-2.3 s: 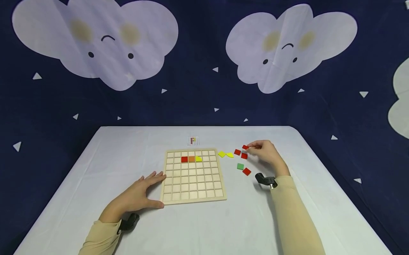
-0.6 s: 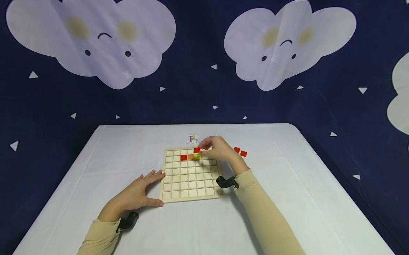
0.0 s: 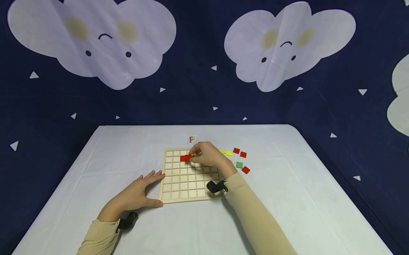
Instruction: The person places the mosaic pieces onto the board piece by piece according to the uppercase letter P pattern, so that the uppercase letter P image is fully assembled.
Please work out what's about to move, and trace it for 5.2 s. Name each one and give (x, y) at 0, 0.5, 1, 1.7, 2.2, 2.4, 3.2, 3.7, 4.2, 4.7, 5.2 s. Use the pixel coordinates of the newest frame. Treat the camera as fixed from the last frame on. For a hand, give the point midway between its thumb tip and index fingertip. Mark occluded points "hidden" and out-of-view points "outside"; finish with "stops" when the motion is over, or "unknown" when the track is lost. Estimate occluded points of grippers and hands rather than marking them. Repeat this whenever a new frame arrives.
red square mosaic tile: (188, 157) (184, 163) stops
right hand: (190, 158) (187, 164) (187, 165) (186, 165) (186, 165) (185, 165) (187, 163) (207, 148) (231, 145) (238, 150) (238, 152)

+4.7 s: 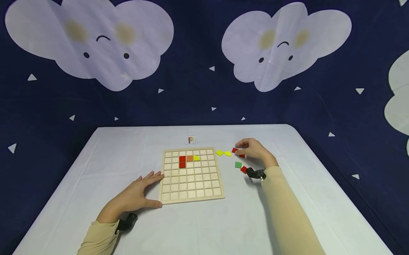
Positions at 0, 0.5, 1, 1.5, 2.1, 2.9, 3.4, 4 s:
red square mosaic tile: (235, 150) (235, 150) (235, 150) (235, 150) (235, 150) (234, 148) (218, 145) (201, 151)
right hand: (236, 150) (236, 152) (236, 151) (237, 152) (236, 151) (235, 149) (220, 147) (202, 153)

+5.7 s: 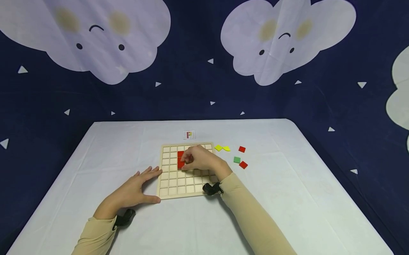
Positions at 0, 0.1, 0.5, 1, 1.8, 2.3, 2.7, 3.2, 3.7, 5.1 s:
right hand: (183, 167) (184, 168) (183, 168) (183, 168) (183, 168) (199, 155) (222, 146) (238, 145) (243, 149) (244, 151)

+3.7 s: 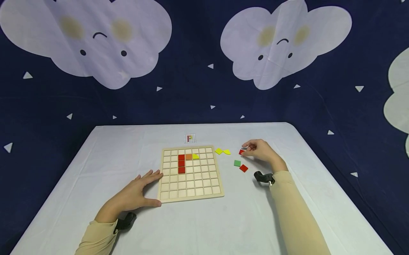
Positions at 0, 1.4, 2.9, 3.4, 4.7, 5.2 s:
red square mosaic tile: (242, 152) (242, 152) (227, 145) (216, 148) (190, 163) (184, 170)
right hand: (243, 152) (244, 154) (229, 149) (218, 151) (192, 165) (187, 172)

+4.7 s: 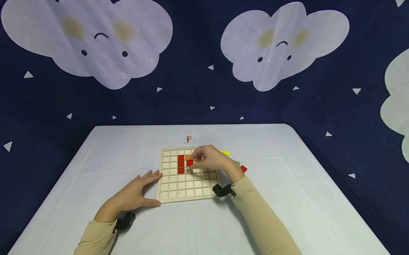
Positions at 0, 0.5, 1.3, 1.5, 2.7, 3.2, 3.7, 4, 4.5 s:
red square mosaic tile: (190, 163) (184, 170) (182, 176) stops
right hand: (192, 165) (186, 172) (184, 178) (184, 178) (183, 179) (183, 180) (185, 176) (197, 166) (225, 159)

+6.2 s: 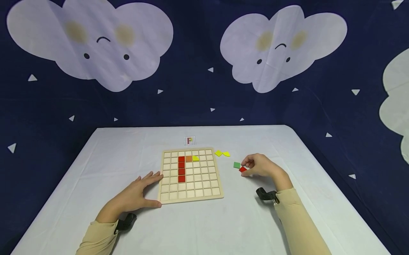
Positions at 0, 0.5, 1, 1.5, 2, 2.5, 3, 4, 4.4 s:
red square mosaic tile: (243, 169) (243, 169) (243, 168) (239, 164) (220, 168) (201, 173) (187, 180) (181, 185) (181, 186)
right hand: (243, 171) (246, 172) (246, 172) (242, 168) (223, 171) (204, 176) (191, 182) (185, 187) (184, 187)

